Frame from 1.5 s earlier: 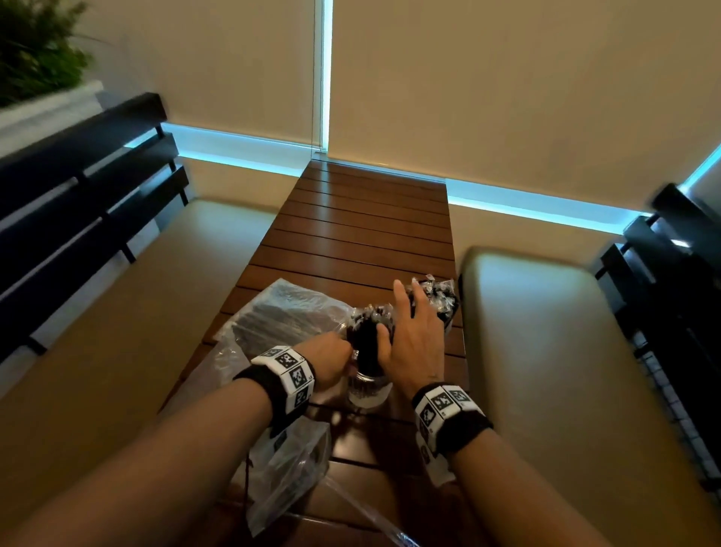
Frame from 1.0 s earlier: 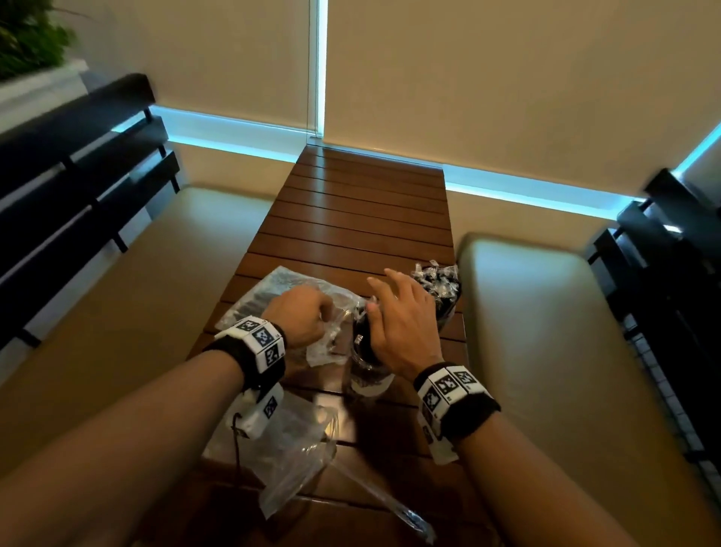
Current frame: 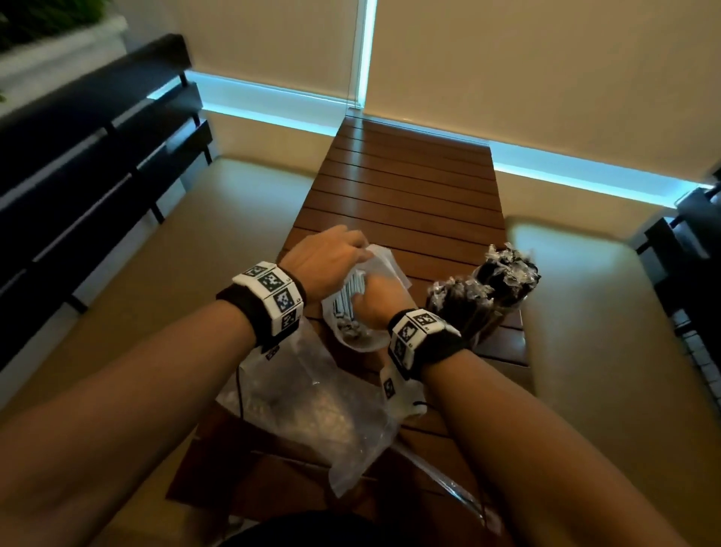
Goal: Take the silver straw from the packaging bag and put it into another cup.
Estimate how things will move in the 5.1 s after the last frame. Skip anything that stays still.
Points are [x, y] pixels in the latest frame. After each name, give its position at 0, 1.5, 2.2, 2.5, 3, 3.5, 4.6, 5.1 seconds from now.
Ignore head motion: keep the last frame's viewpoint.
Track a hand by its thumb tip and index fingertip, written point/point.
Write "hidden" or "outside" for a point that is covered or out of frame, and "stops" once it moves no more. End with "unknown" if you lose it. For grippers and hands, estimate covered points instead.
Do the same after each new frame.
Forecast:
clear plastic straw packaging bag: [358, 298] [342, 299] [348, 265] stops
bundle of wrapped silver straws: hidden [395, 260] [361, 192] [406, 222] [414, 224] [430, 240] [427, 271] hidden
left hand: [345, 264]/[372, 251] [332, 258]/[343, 255] [399, 187]/[382, 205] [418, 243]/[400, 246] [440, 244]/[413, 248] [467, 243]/[444, 255] [453, 282]/[433, 284] [470, 269]/[465, 199]
right hand: [358, 292]/[359, 291] [424, 268]/[435, 279] [364, 261]/[370, 242] [472, 120]/[434, 132] [460, 171]/[422, 171] [419, 341]/[451, 275] [436, 330]/[442, 286] [423, 325]/[441, 286]

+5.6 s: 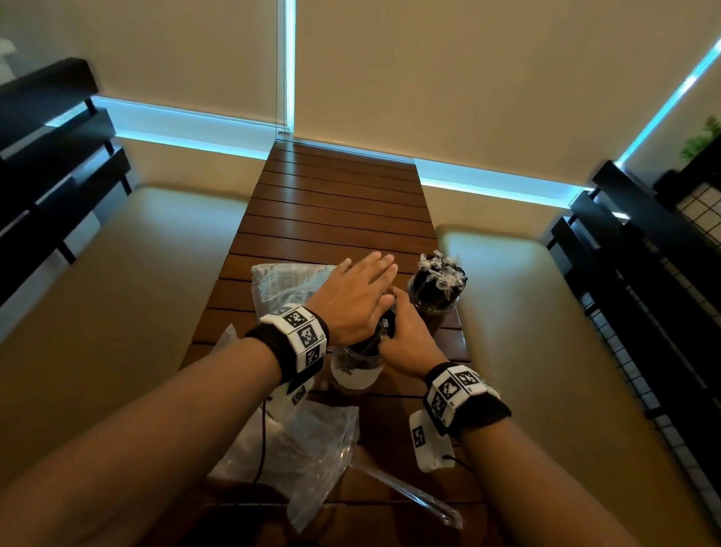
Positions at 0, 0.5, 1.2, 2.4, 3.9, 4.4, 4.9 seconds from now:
clear plastic straw packaging bag: [287, 288] [299, 326] [300, 301] [291, 297] [256, 303] stops
bundle of wrapped silver straws: hidden hidden hidden hidden [298, 206] [335, 239] [348, 252]
left hand: [388, 298]/[392, 266] [348, 317]/[332, 277] [296, 262]/[303, 255] [295, 259]/[318, 251] [336, 197]/[320, 214] [362, 248]/[342, 256] [381, 246]/[366, 256]
right hand: [371, 332]/[383, 289] [340, 318]/[353, 274] [305, 326]/[298, 322] [270, 310]/[290, 295] [304, 272]/[312, 257] [376, 185]/[357, 181] [347, 332]/[378, 282]

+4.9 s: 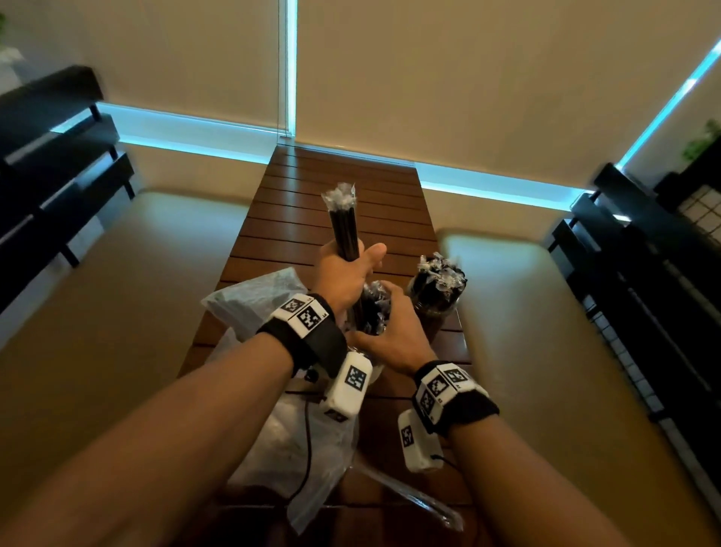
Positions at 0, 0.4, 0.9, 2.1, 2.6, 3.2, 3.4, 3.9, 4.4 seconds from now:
bundle of wrapped silver straws: [348, 254] [354, 294] [383, 297] hidden hidden hidden hidden hidden hidden
left hand: [381, 248]/[366, 258] [383, 305]/[364, 299] [391, 295]/[394, 271] [389, 295]/[387, 259] [393, 310]/[389, 270] [371, 286]/[366, 258] [329, 338]/[322, 282] [266, 262]/[274, 253] [266, 274]/[274, 263]
right hand: [348, 334]/[378, 284] [363, 331]/[379, 293] [361, 332]/[380, 292] [365, 331]/[380, 295] [365, 335]/[379, 293] [362, 342]/[389, 278] [368, 301]/[376, 254] [280, 323]/[270, 316] [257, 327]/[271, 304]

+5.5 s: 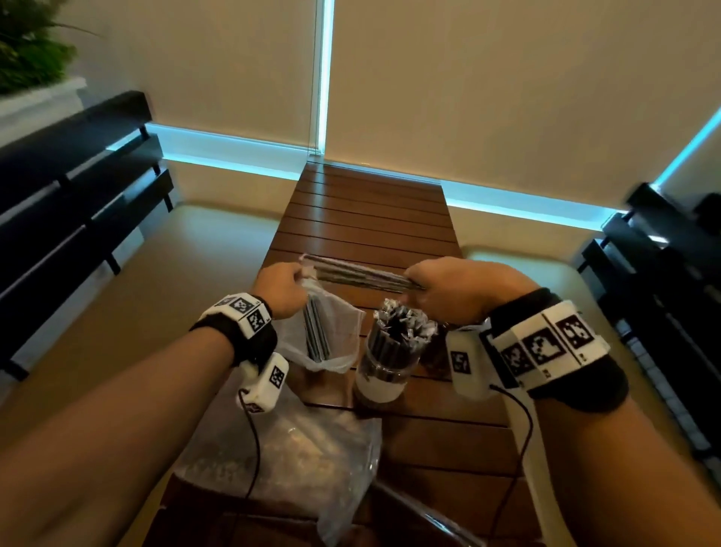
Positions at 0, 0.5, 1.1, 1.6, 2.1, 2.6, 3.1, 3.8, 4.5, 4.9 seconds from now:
clear plastic straw packaging bag: [321, 327] [288, 318] [288, 318] [288, 318] [288, 318] [288, 318] [288, 318] [310, 339] [307, 301] [301, 298]
bundle of wrapped silver straws: [366, 276] [345, 232] [387, 248] [454, 267] [418, 310] hidden hidden hidden hidden hidden
left hand: [302, 291]/[308, 282] [379, 220]/[371, 255] [397, 266]/[386, 281] [376, 359]/[378, 323] [372, 355]/[374, 348] [375, 351]/[368, 351] [371, 355]/[371, 352] [306, 295]/[308, 289] [311, 274]/[316, 264] [316, 271]/[318, 262]
right hand: [400, 295]/[410, 308] [339, 306]/[343, 298] [383, 213]/[404, 200] [475, 236]/[470, 248] [399, 299]/[412, 307] [397, 298]/[409, 249] [381, 318]/[380, 294] [328, 326]/[328, 335] [301, 327]/[319, 311] [316, 322]/[328, 316]

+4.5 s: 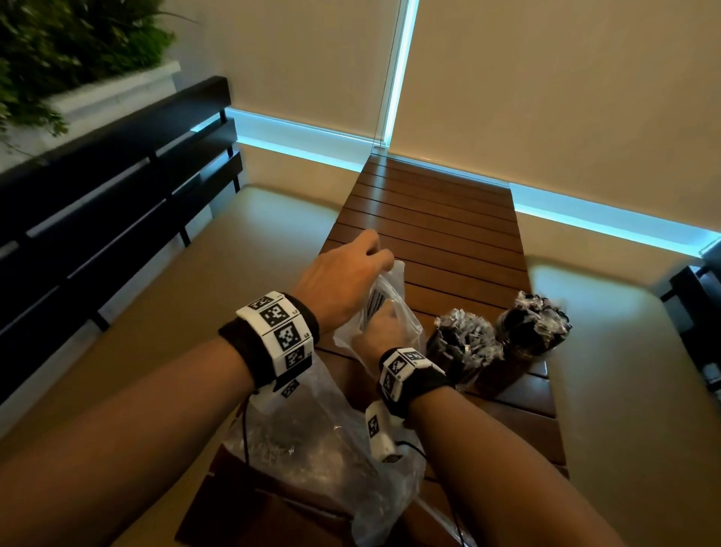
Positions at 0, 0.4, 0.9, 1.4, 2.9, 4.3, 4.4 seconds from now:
clear plastic straw packaging bag: [381, 310] [381, 311] [375, 331] [348, 307] stops
bundle of wrapped silver straws: hidden [379, 307] [396, 303] [457, 243] [502, 309] hidden hidden
left hand: [377, 275]/[383, 266] [382, 273]/[385, 264] [366, 279]/[373, 273] [406, 311]/[414, 285] [413, 345]/[425, 346] [416, 363]/[413, 361] [420, 356]/[421, 355]
right hand: [356, 325]/[375, 311] [370, 322]/[383, 317] [416, 322]/[414, 324] [474, 285]/[471, 284] [544, 270]/[549, 285] [438, 319]/[441, 293] [434, 326]/[439, 294]

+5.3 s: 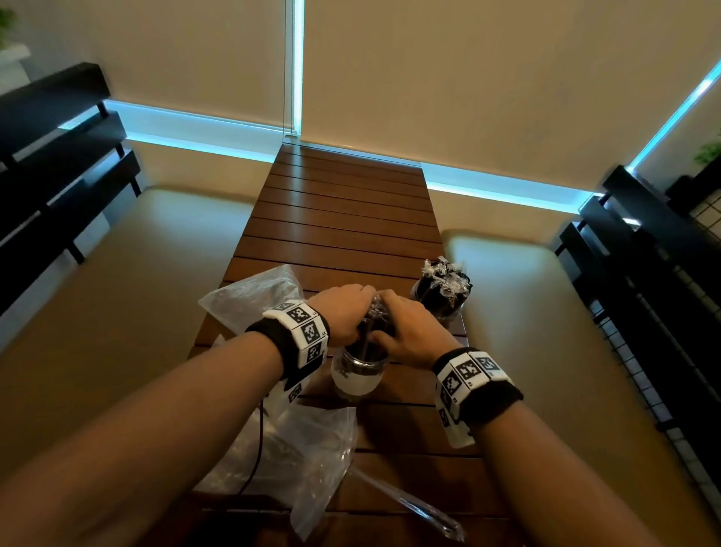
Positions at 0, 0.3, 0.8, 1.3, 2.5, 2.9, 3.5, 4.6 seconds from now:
clear plastic straw packaging bag: [257, 299] [257, 299] [278, 324] [274, 286] [278, 302] [283, 347] stops
bundle of wrapped silver straws: hidden hidden [277, 333] [286, 301] [320, 284] [340, 212] [358, 216] [342, 297]
left hand: [365, 333]/[371, 305] [355, 353]/[373, 288] [277, 304]/[279, 299] [261, 270]/[271, 261] [268, 278]/[287, 264] [305, 297]/[317, 252] [349, 233]/[359, 243] [352, 296]/[358, 301]
right hand: [370, 332]/[371, 300] [367, 323]/[376, 282] [313, 306]/[319, 318] [261, 315]/[280, 303] [324, 296]/[350, 306] [352, 239]/[370, 263] [400, 147]/[393, 145] [358, 342]/[375, 297]

